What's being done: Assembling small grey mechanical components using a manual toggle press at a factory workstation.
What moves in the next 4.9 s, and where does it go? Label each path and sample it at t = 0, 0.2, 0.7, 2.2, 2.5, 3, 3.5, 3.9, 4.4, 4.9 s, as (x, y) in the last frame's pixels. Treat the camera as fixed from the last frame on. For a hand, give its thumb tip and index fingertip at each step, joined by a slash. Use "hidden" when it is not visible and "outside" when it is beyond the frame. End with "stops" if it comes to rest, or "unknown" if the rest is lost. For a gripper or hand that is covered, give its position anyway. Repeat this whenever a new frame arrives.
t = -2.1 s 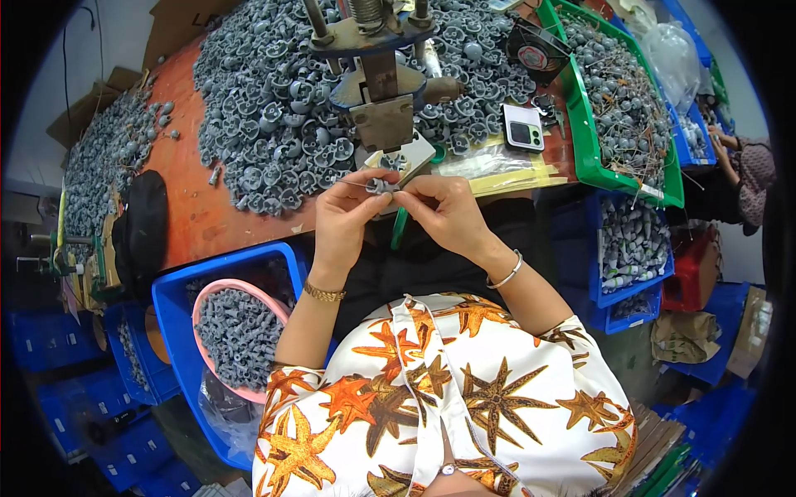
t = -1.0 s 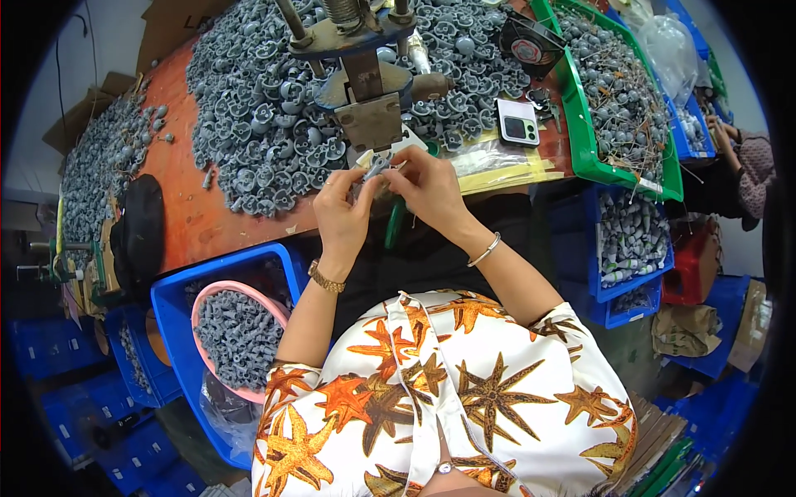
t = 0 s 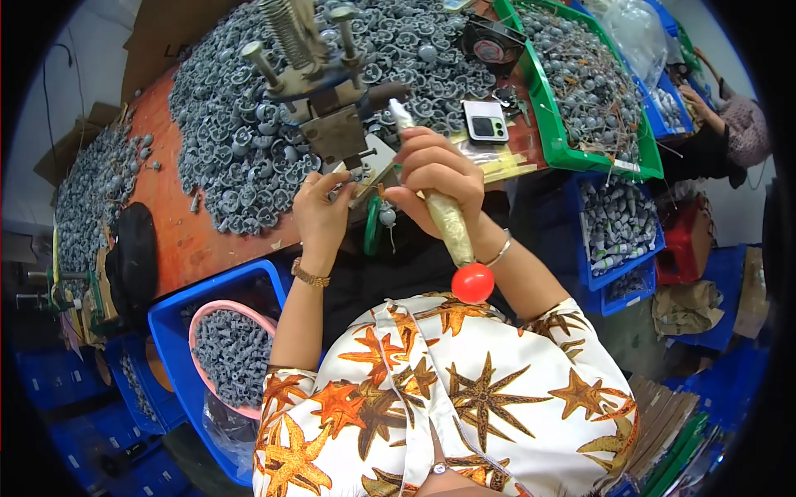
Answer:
press lever with red ball knob: (445, 217) (377, 40) (373, 59) stops
wire with grey ball: (386, 214) (378, 213) (152, 163) hidden hidden hidden hidden hidden hidden hidden
wire with grey ball: hidden hidden hidden hidden hidden hidden hidden (456, 234) (362, 343) (349, 346)
grey plastic half shell: (359, 174) (348, 177) (154, 160) hidden hidden hidden hidden hidden hidden hidden
grey plastic half shell: hidden hidden hidden hidden hidden hidden (266, 196) (352, 173) stops
left hand: (352, 186)/(347, 178) (333, 198)/(329, 199) (145, 196)/(147, 184) (208, 200)/(203, 205) (198, 189)/(186, 182) (207, 181)/(196, 177) (282, 185)/(274, 169) (366, 177)/(353, 164) (341, 194)/(331, 171) (193, 207)/(184, 203)
right hand: (378, 193)/(409, 187) (417, 94)/(435, 76) (613, 94)/(610, 95) (655, 39)/(647, 37) (654, 49)/(647, 47) (673, 46)/(665, 44) (659, 14)/(640, 1) (533, 148)/(523, 182) outside outside/(531, 483)

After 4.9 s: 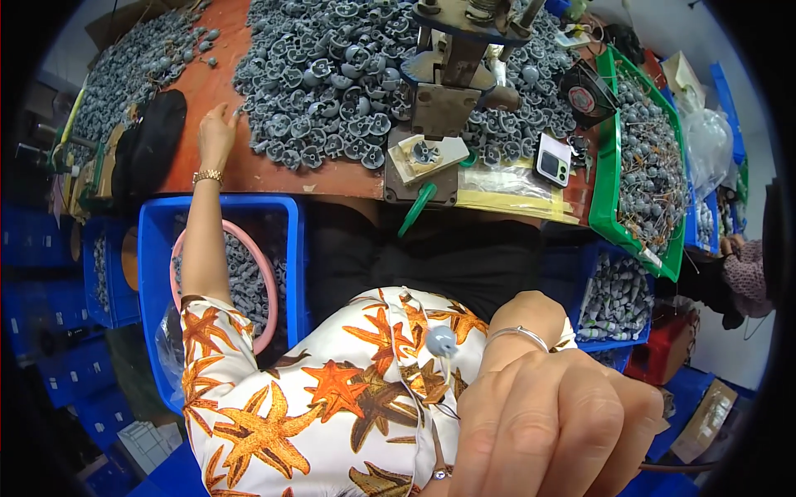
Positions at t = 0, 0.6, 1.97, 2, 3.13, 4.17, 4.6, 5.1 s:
wire with grey ball: (442, 342) (414, 262) (425, 235) (434, 234) (428, 210) (430, 206) hidden hidden
small grey plastic sleeve: (236, 113) (311, 142) (423, 187) (431, 186) (415, 157) hidden hidden hidden
left hand: (235, 113)/(227, 106) (303, 149)/(307, 135) (405, 190)/(408, 171) (390, 181)/(391, 160) (412, 161)/(416, 148) (402, 183)/(400, 188) (158, 65)/(170, 51) (276, 141)/(258, 128)
right hand: outside (450, 242)/(438, 267) (446, 172)/(444, 173) (448, 169)/(448, 171) (431, 170)/(437, 172) (588, 114)/(593, 108) (669, 168)/(667, 163) (667, 151)/(666, 156)

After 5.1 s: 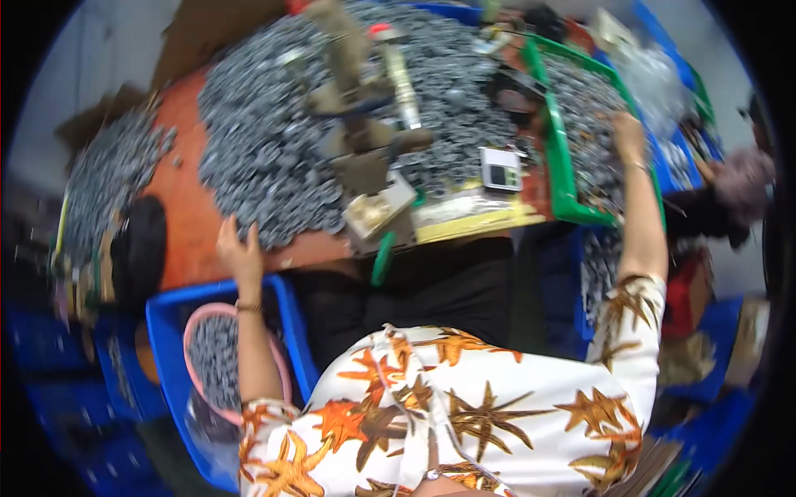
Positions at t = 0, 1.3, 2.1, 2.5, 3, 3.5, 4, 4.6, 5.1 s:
wire with grey ball: hidden hidden (427, 269) (420, 249) (388, 251) (372, 246) (378, 255) (382, 232) (397, 259)
small grey plastic sleeve: hidden hidden hidden hidden (215, 233) (354, 237) (376, 253) (368, 223) (360, 216)
left hand: (250, 229)/(231, 220) (209, 212)/(202, 208) (377, 214)/(369, 200) (309, 222)/(303, 204) (231, 234)/(224, 227) (352, 252)/(345, 235) (366, 256)/(367, 244) (372, 236)/(366, 224) (365, 224)/(363, 212)
right hand: (613, 112)/(614, 118) (681, 58)/(676, 48) (475, 242)/(480, 237) (447, 246)/(445, 243) (397, 254)/(405, 255) (378, 248)/(391, 252) (384, 258)/(378, 242) (383, 234)/(381, 221) (403, 194)/(403, 191)

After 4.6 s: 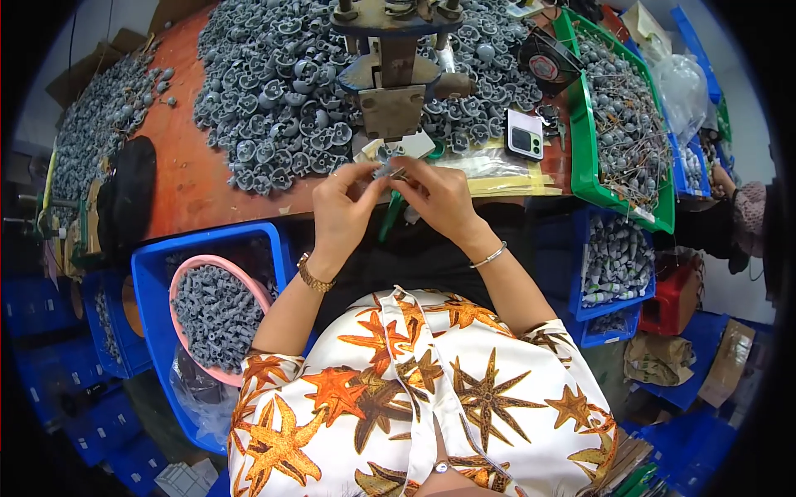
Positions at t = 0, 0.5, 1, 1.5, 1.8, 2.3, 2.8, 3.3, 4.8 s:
press lever with red ball knob: (444, 56) (444, 56) (498, 16) (447, 58) stops
wire with grey ball: (398, 181) (409, 212) (404, 213) (399, 207) (261, 170) hidden hidden hidden hidden
wire with grey ball: hidden hidden hidden hidden hidden hidden hidden (475, 191) (369, 200)
grey plastic half shell: (389, 153) (391, 154) (386, 156) (385, 197) hidden hidden hidden hidden hidden
grey plastic half shell: hidden hidden hidden hidden hidden hidden (211, 145) (383, 155) (389, 154)
left hand: (386, 184)/(380, 170) (377, 171)/(378, 158) (373, 168)/(372, 158) (393, 218)/(399, 232) (162, 137)/(179, 128) (228, 155)/(220, 151) (229, 139)/(214, 139) (400, 168)/(382, 144) (318, 176)/(337, 169)
right hand: (399, 184)/(399, 169) (425, 143)/(426, 139) (488, 36)/(493, 19) (594, 91)/(587, 84) (629, 147)/(632, 144) (680, 106)/(667, 95) (689, 150)/(667, 132) (471, 198)/(457, 209) (379, 206)/(392, 212)

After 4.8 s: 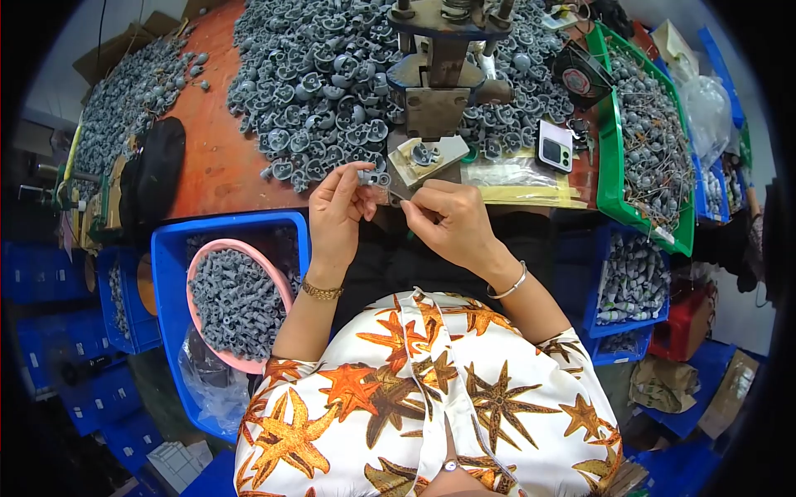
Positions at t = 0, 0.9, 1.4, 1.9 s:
wire with grey ball: (400, 198) (443, 214) (444, 206) (422, 172)
small grey plastic sleeve: (373, 179) (437, 189) (418, 182) (406, 160)
left hand: (352, 170)/(371, 164) (359, 196)/(363, 173) (424, 194)/(420, 176) (415, 163)/(409, 151)
right hand: (411, 204)/(422, 211) (446, 176)/(443, 180) (428, 177)/(430, 169) (432, 172)/(432, 149)

